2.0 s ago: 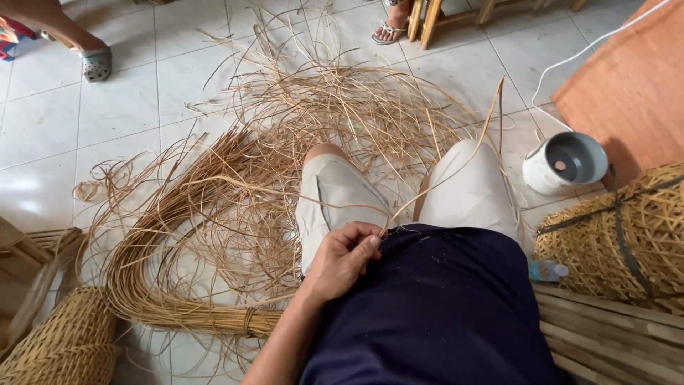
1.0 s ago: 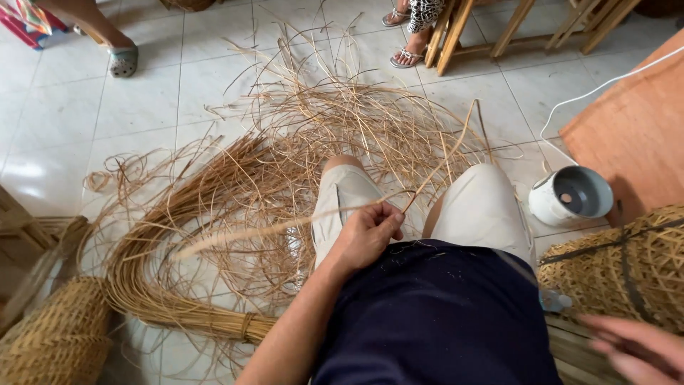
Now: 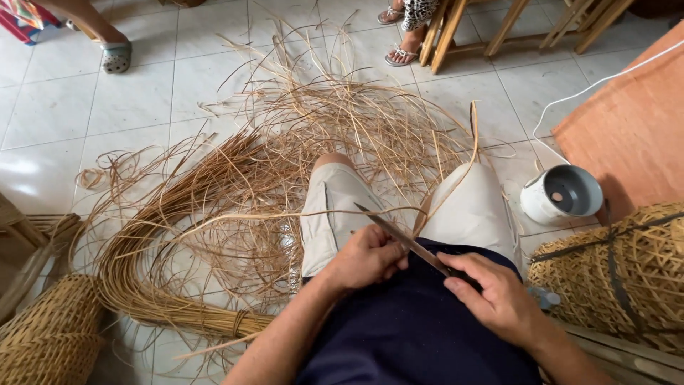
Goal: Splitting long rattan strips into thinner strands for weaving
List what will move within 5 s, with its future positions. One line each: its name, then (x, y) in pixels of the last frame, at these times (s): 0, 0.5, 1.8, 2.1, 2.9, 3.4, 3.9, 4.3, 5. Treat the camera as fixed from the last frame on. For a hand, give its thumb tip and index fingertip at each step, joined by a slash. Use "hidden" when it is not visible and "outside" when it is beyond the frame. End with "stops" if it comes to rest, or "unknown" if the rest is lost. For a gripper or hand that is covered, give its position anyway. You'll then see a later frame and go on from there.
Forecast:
long split rattan strip: (415, 211) (427, 235) (434, 223) (426, 225) (447, 213) (406, 220) (392, 229) (370, 227) (382, 275)
left hand: (411, 244)/(404, 264) (410, 256)/(412, 273) (386, 246)/(386, 248) (393, 241)/(391, 237) (396, 261)/(399, 257) (395, 268)/(396, 262) (391, 282)/(387, 279) (387, 285)/(384, 281) (352, 304)/(347, 306)

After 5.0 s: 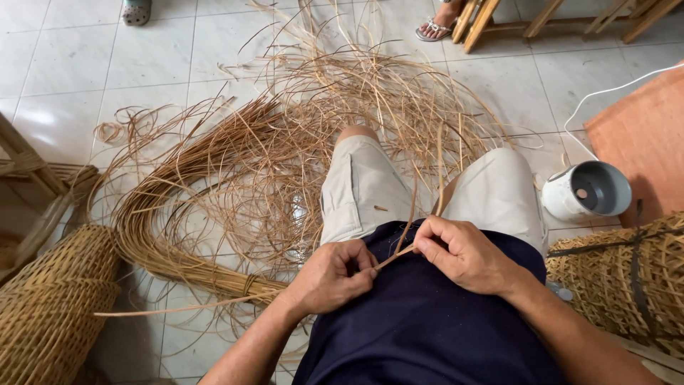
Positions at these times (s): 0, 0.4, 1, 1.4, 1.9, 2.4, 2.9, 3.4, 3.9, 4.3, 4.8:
long split rattan strip: (404, 251) (405, 216) (340, 245) (364, 229) (392, 222) (399, 216) (400, 227) (405, 231) (412, 238) (421, 259) (422, 248)
left hand: (371, 277)/(366, 278) (341, 283)/(333, 285) (304, 278)/(302, 280) (359, 238)/(354, 238) (369, 228)/(371, 224) (388, 212)/(383, 213) (396, 228)/(395, 220) (414, 245)/(402, 234) (386, 207)/(395, 229) (430, 278)/(399, 266) (370, 232)/(384, 252)
right hand: (418, 243)/(420, 250) (453, 166)/(449, 178) unknown

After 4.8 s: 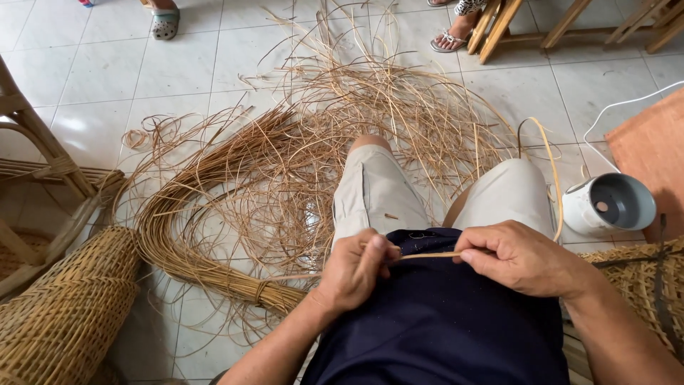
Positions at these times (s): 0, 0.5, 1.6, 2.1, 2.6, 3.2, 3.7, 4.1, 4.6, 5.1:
long split rattan strip: (433, 255) (427, 238) (437, 243) (441, 246) (525, 247) (429, 244) (430, 248) (427, 248) (416, 248) (411, 221)
left hand: (381, 237)/(395, 257) (396, 221)/(399, 234) (424, 240)/(402, 230) (373, 221)/(381, 244) (435, 244)/(417, 240) (361, 197)/(381, 218) (423, 238)/(411, 240) (366, 207)/(372, 224) (399, 225)/(395, 237) (382, 191)/(381, 203)
right hand: (465, 257)/(461, 267) (441, 254)/(435, 240) (449, 251)/(450, 252) (478, 253)/(476, 256) (431, 250)/(434, 257) (448, 248)/(454, 261) (425, 253)/(431, 259) (444, 261)/(443, 263) (421, 262)/(433, 258) (432, 225)/(444, 233)

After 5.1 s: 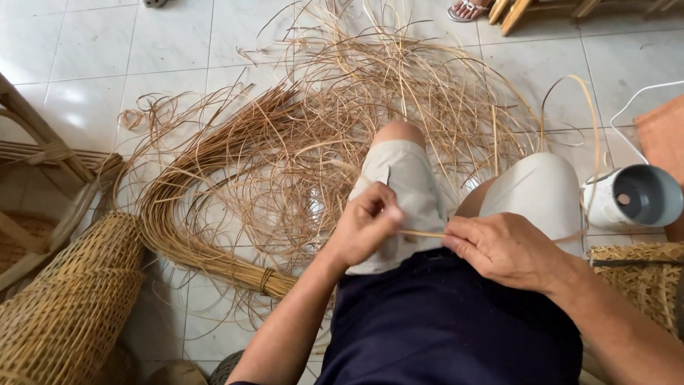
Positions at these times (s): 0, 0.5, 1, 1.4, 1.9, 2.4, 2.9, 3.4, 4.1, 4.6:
long split rattan strip: (425, 234) (444, 157) (461, 157) (477, 184) (500, 208) (598, 190) (578, 214) (516, 200) outside (572, 91)
left hand: (395, 202)/(393, 213) (403, 137)/(397, 165) (409, 129)/(400, 153) (327, 153)/(334, 169) (364, 208)/(352, 206) (178, 162)/(179, 166) (409, 208)/(398, 117) (349, 157)/(342, 158) (635, 238)/(638, 116) (277, 89)/(277, 92)
right hand: (448, 239)/(461, 248) (478, 169)/(489, 172) (505, 171)/(510, 179) (540, 207)/(536, 220) (529, 229)/(528, 241) outside (597, 229)/(579, 236) (648, 242)/(604, 243) outside outside

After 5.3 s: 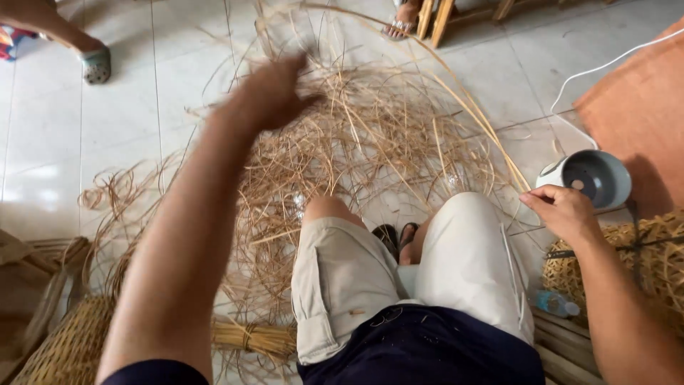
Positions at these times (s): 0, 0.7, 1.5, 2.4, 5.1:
tied bundle of rattan strips: (240, 336) (240, 336) (120, 309) (75, 337) outside
left hand: (321, 95)/(312, 65) (417, 296)/(409, 289) (305, 347)/(293, 368) (229, 336)/(242, 334) (260, 241)/(242, 168)
right hand: (522, 196)/(529, 202) (542, 274)/(533, 256) (484, 280)/(487, 240) (292, 345)/(272, 324) unknown

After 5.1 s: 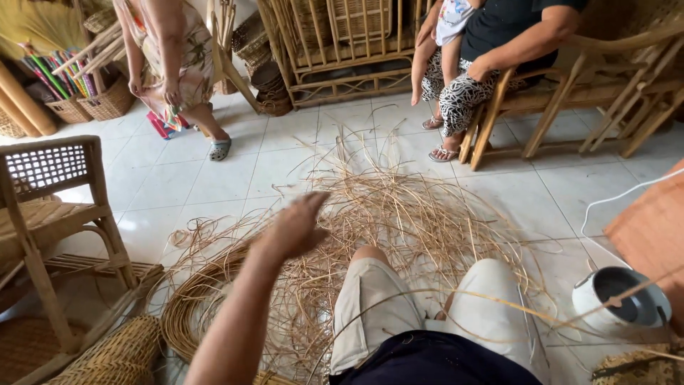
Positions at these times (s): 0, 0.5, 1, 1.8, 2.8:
long unsplit rattan strip: hidden hidden hidden (406, 219) (342, 237)
left hand: (333, 238)/(333, 193) (393, 305)/(397, 289) (476, 259)/(478, 166) (49, 192)/(57, 194) (209, 228)/(207, 229)

